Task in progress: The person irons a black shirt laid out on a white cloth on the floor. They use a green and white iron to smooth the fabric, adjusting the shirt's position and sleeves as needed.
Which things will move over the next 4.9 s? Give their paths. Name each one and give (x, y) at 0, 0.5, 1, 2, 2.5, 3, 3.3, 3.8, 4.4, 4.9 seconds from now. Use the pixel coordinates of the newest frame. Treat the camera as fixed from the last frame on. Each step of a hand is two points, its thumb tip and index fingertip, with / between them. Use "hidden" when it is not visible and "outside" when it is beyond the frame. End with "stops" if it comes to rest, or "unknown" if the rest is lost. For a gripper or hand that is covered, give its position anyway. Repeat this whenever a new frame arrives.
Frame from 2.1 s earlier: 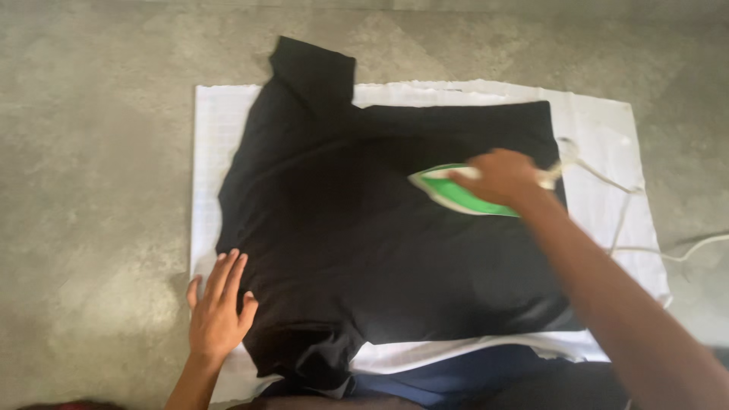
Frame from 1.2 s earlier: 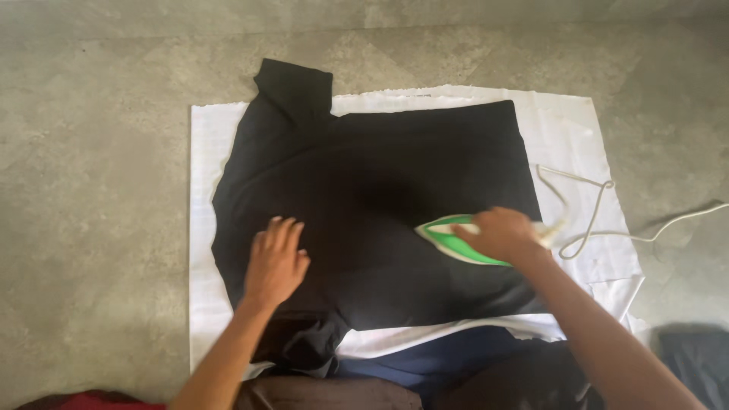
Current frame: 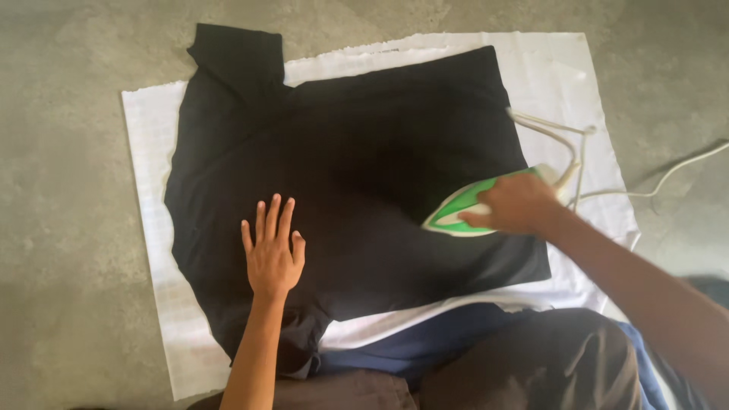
black t-shirt: (342, 199) (342, 199) (342, 199) (342, 199) (342, 199) (339, 195) (364, 181) (336, 148) (351, 201) (338, 180)
green and white iron: (487, 207) (405, 135) (405, 171) (639, 148) (635, 148) (617, 155) stops
left hand: (294, 234)/(291, 200) (295, 239)/(270, 205) (292, 235)/(266, 203) (300, 256)/(282, 220) (315, 314)/(291, 259) (256, 288)/(259, 289) (251, 278)/(262, 270) (247, 273)/(238, 262) (230, 160)/(180, 144) (258, 325)/(233, 273)
right hand: (460, 220)/(492, 209) (366, 120)/(406, 122) (361, 176)/(404, 167) (664, 169)/(629, 180) (641, 178)/(610, 172) (443, 268)/(445, 241) (434, 293)/(426, 245) (490, 197)/(464, 166) (444, 148)/(461, 117) (455, 236)/(469, 212)

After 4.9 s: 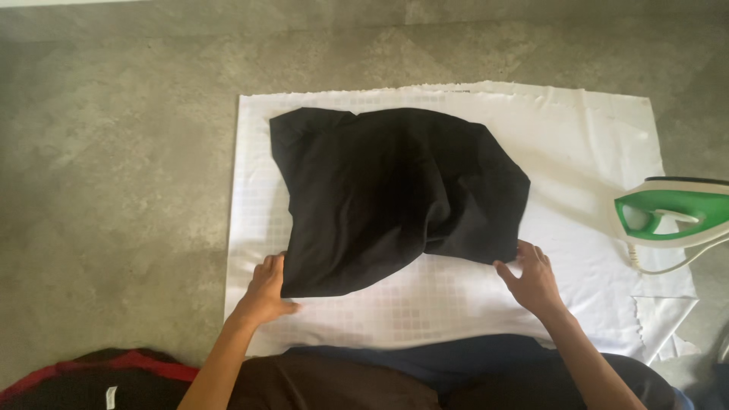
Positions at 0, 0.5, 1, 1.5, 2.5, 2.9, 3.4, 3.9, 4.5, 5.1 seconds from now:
black t-shirt: (393, 194) (402, 180) (406, 188) (406, 246) (421, 262) (413, 260) (402, 262) (404, 260) (418, 260) (430, 235)
left hand: (300, 309)/(288, 258) (257, 205)/(257, 204) (236, 192)/(239, 195) (250, 307)/(241, 308) (337, 129)/(339, 92) (296, 200)/(264, 197) (260, 198)/(246, 209) (281, 276)/(267, 261) (347, 142)/(346, 116) (342, 68)/(337, 66)
right hand: (496, 265)/(512, 245) (561, 195)/(546, 196) (546, 207)/(543, 216) (557, 301)/(556, 290) (527, 206)/(546, 185) (536, 185)/(565, 182) (556, 189)/(579, 186) (579, 299)/(589, 285) (529, 191)/(547, 170) (559, 153)/(570, 141)

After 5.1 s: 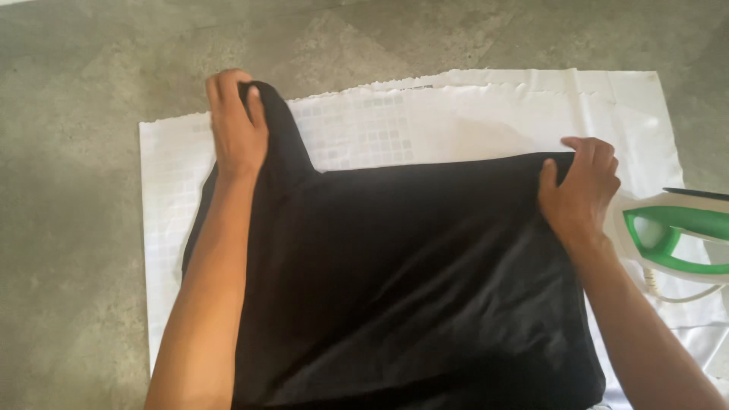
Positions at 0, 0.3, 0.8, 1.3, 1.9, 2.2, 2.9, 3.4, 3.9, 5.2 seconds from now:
black t-shirt: (399, 285) (371, 303) stops
green and white iron: (680, 233) (680, 233) (680, 233) (681, 212) (437, 267) (397, 255) (429, 235) (452, 277) (517, 270) (543, 204)
left hand: (256, 88)/(249, 86) (290, 232)/(268, 202) (312, 307)/(291, 269) (339, 349)/(346, 350) (280, 312)/(261, 288) (266, 312)/(237, 286) (268, 318)/(236, 293) (267, 317)/(235, 291) (268, 318)/(236, 293) (273, 319)/(238, 292)
right hand: (549, 166)/(561, 149) (503, 248)/(532, 212) (549, 292)/(575, 255) (652, 248)/(689, 233) (410, 253)/(444, 240) (363, 246)/(402, 234) (399, 226)/(438, 219) (420, 285)/(451, 270) (492, 282)/(525, 266) (513, 191)/(546, 187)

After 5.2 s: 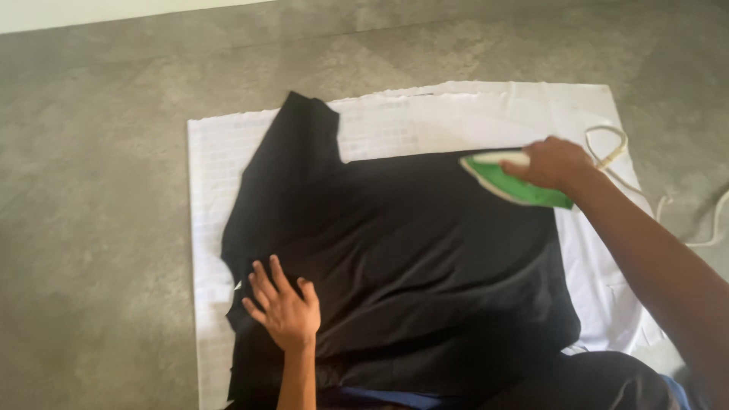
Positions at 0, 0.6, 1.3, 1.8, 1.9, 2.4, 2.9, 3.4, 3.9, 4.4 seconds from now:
green and white iron: (522, 180) (356, 232) (283, 244) (280, 237) (278, 241) (306, 219) (456, 215) (405, 277) (417, 264) (496, 263)
left hand: (301, 283)/(271, 259) (277, 281)/(250, 259) (236, 268)/(214, 252) (228, 269)/(204, 251) (255, 266)/(218, 249) (282, 273)/(229, 254) (284, 263)/(244, 241) (248, 254)/(249, 237) (261, 254)/(253, 238) (283, 262)/(252, 242)
right hand: (497, 169)/(524, 168) (317, 230)/(359, 224) (243, 238)/(285, 229) (238, 237)/(275, 224) (237, 236)/(276, 224) (272, 217)/(306, 206) (425, 200)/(454, 195) (372, 288)/(407, 276) (385, 269)/(419, 261) (463, 268)/(495, 265)

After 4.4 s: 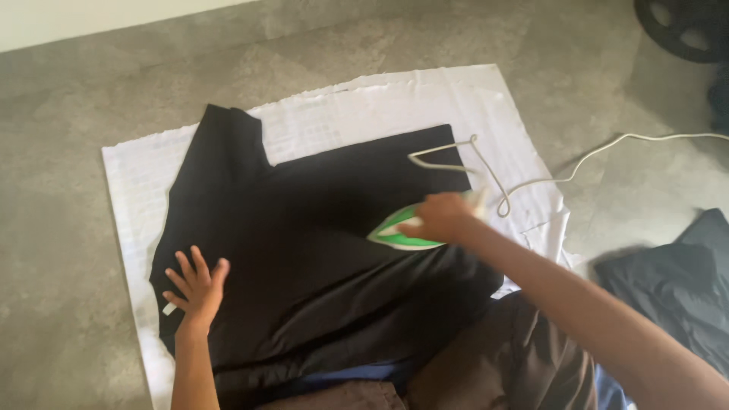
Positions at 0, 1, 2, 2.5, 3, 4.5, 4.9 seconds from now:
green and white iron: (424, 224) (430, 202) (368, 192) (343, 183) (370, 168) (240, 167) (232, 174)
left hand: (231, 267)/(196, 254) (256, 283)/(193, 250) (226, 270)/(188, 260) (176, 265)/(164, 269) (248, 186)/(235, 175) (231, 220)/(180, 210) (235, 222)/(186, 214)
right hand: (395, 234)/(425, 227) (402, 208)/(435, 203) (340, 190)/(355, 174) (318, 173)/(336, 163) (353, 151)/(374, 157) (222, 169)/(223, 156) (210, 174)/(211, 160)

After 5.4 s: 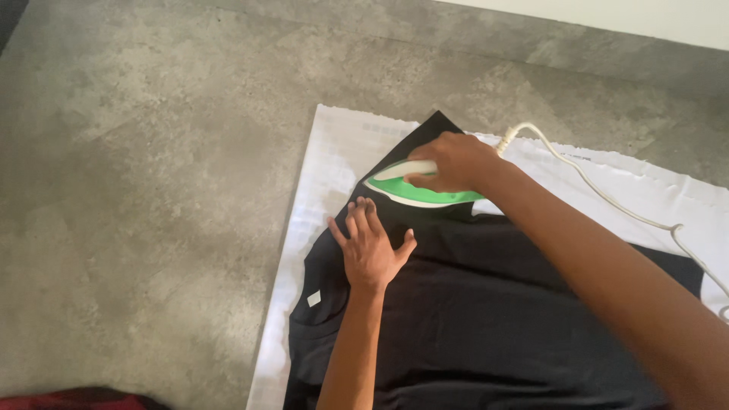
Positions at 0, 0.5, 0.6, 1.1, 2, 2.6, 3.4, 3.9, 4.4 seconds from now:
green and white iron: (424, 184) (448, 172) (449, 170) (443, 161) (602, 328) (397, 265) (616, 368) (512, 334) outside
left hand: (410, 236)/(370, 203) (410, 236)/(369, 202) (410, 235)/(369, 201) (409, 234)/(367, 200) (405, 230)/(365, 193) (377, 163)/(348, 184) (374, 209)/(357, 179) (367, 212)/(332, 181) (333, 230)/(322, 224)
right hand: (407, 172)/(410, 157) (434, 158)/(441, 145) (438, 164)/(444, 148) (427, 139)/(437, 129) (584, 319)/(606, 308) (355, 253)/(382, 256) (585, 370)/(612, 369) (475, 340)/(505, 333) outside

